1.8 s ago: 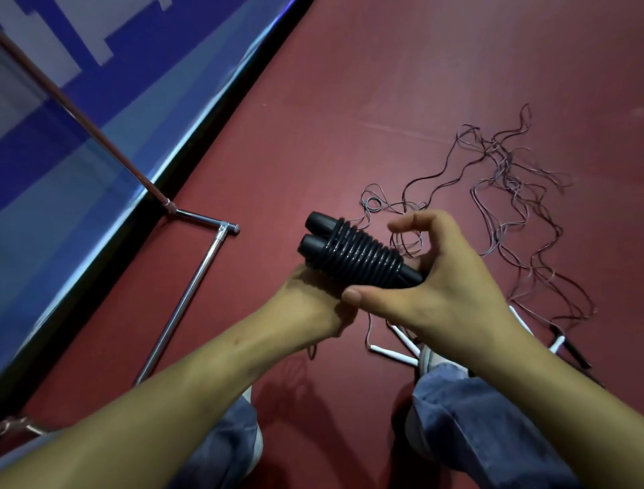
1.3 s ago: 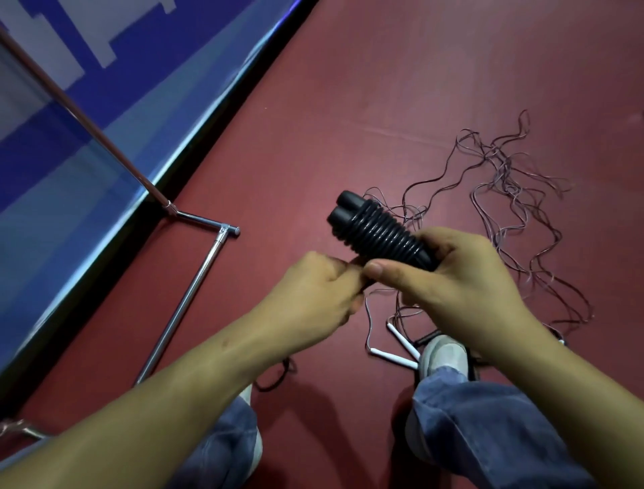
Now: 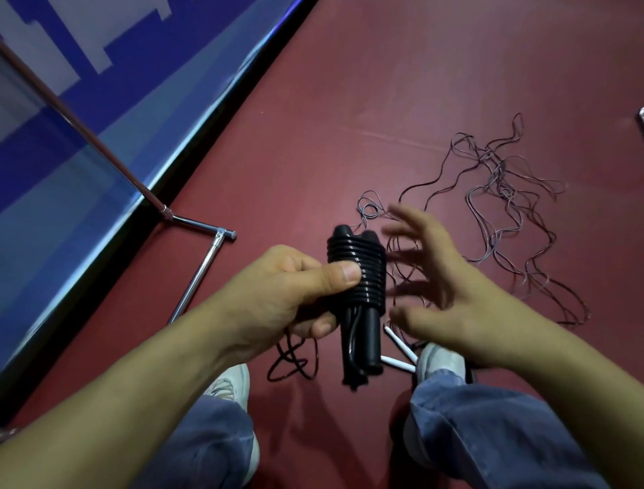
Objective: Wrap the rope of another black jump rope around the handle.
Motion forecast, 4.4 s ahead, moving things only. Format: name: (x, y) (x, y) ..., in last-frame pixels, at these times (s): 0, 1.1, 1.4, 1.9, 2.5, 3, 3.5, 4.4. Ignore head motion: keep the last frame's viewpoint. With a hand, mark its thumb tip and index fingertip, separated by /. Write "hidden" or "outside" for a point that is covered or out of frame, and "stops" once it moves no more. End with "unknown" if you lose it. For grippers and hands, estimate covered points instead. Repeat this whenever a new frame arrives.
black jump rope with thick handles: (358, 297) (361, 322) (366, 305) (363, 311) (396, 284) (391, 271) (391, 288) (392, 299)
left hand: (359, 270)/(352, 320) (341, 315)/(314, 338) (331, 266)/(321, 303) (336, 250)/(338, 282) (381, 308)/(377, 350) (334, 273)/(324, 307) (365, 279)/(352, 315) (362, 295)/(351, 325)
right hand: (388, 316)/(370, 220) (359, 332)/(361, 298) (360, 314)/(365, 282) (352, 321)/(351, 273) (375, 287)/(407, 284) (349, 286)/(365, 275) (381, 237)/(350, 278) (371, 263)/(355, 301)

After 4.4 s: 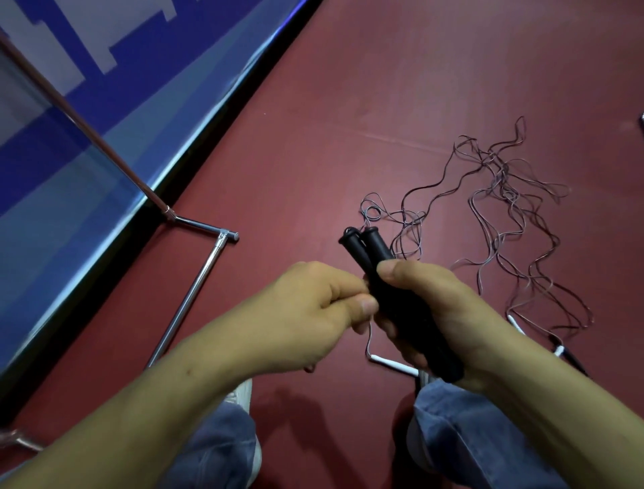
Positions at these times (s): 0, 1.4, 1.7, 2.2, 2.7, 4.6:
black jump rope with thick handles: (402, 305) (386, 303) (399, 281) (476, 223) (448, 266) hidden
left hand: (371, 299)/(361, 330) (361, 295)/(352, 306) (362, 280)/(359, 302) (373, 279)/(387, 300) (349, 278)/(310, 317) unknown
right hand: (382, 267)/(364, 305) (354, 305)/(375, 288) (368, 281)/(388, 256) (434, 214)/(441, 216) (419, 234)/(413, 243) unknown

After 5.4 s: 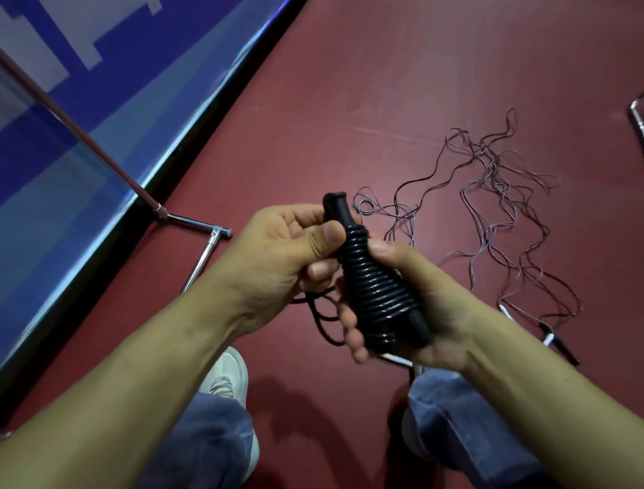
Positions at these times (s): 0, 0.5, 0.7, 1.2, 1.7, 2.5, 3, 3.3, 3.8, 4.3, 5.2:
black jump rope with thick handles: hidden (363, 266) (365, 266) (354, 255) (361, 235) (344, 242) (354, 240) (360, 242) (352, 241) (358, 244) (344, 242)

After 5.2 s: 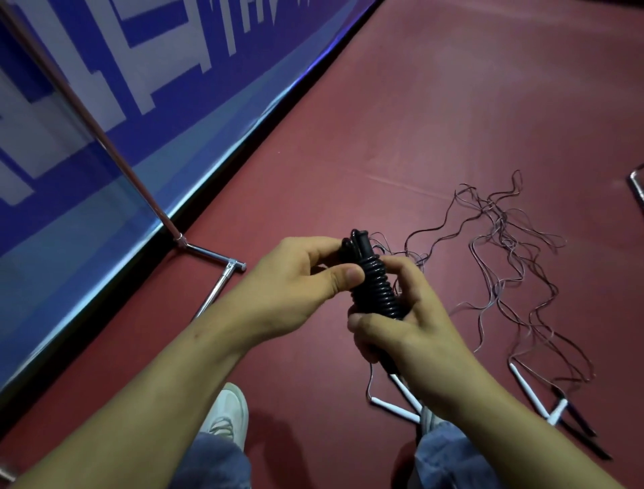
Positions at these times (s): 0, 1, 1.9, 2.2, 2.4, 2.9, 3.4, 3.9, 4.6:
black jump rope with thick handles: (376, 297) (378, 309) (384, 315) (395, 321) (397, 319) (391, 322) (394, 331) (402, 322) (414, 343)
left hand: (358, 272)/(369, 263) (357, 269)/(339, 275) (381, 300)/(381, 273) (379, 283)/(384, 267) (366, 280)/(358, 270) (379, 301)/(365, 287) (371, 302)/(365, 289) (369, 290)/(366, 286) (376, 258)/(380, 260)
right hand: (353, 321)/(358, 272) (368, 318)/(339, 295) (364, 319)/(356, 281) (383, 287)/(362, 274) (390, 275)/(373, 287) (380, 279)/(378, 302) (387, 277)/(372, 305) (393, 282)/(376, 293) (408, 293)/(365, 320)

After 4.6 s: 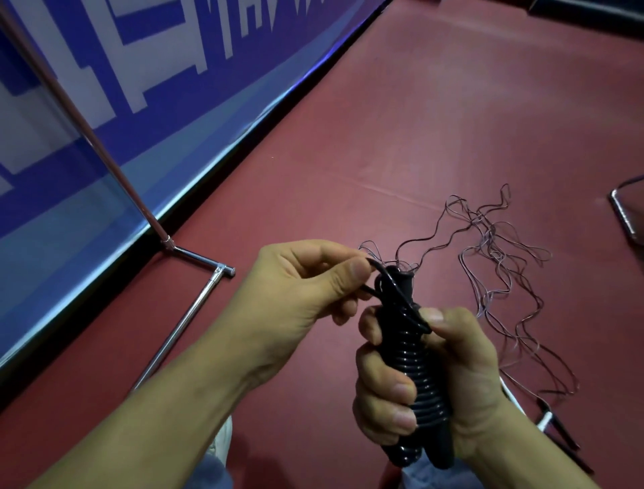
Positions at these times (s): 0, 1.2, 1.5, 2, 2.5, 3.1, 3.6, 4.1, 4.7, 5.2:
black jump rope with thick handles: (411, 363) (401, 341) (406, 366) (367, 346) (381, 347) (395, 346) (385, 340) (388, 304) (382, 313) (377, 320)
left hand: (373, 272)/(376, 274) (349, 268)/(341, 283) (375, 270)/(361, 284) (374, 267)/(341, 282) (375, 299)/(365, 303) (372, 290)/(364, 295) (355, 288)/(362, 286) (373, 277)/(381, 298) (360, 295)/(359, 288) (359, 293)/(357, 297)
right hand: (405, 310)/(360, 337) (392, 301)/(367, 305) (386, 322)/(357, 346) (386, 302)/(330, 312) (361, 305)/(352, 321) (405, 276)/(349, 326) (394, 285)/(358, 318) (384, 300)/(377, 322) (372, 314)/(376, 318) (363, 315)/(372, 324)

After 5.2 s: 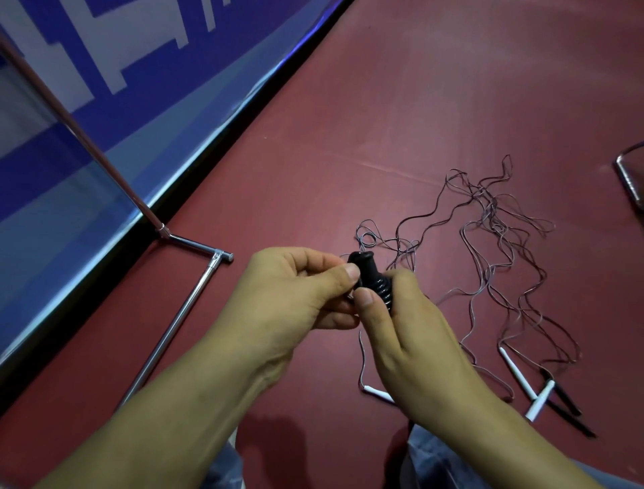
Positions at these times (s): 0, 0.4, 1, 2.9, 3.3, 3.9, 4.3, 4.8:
black jump rope with thick handles: (377, 297) (385, 313) (391, 332) (402, 358) (405, 372) (397, 380) (399, 347) (401, 347)
left hand: (358, 270)/(356, 275) (353, 259)/(357, 266) (354, 284)/(355, 280) unknown
right hand: (362, 293)/(373, 302) (374, 271)/(369, 299) (376, 259)/(354, 321) (364, 273)/(352, 340) unknown

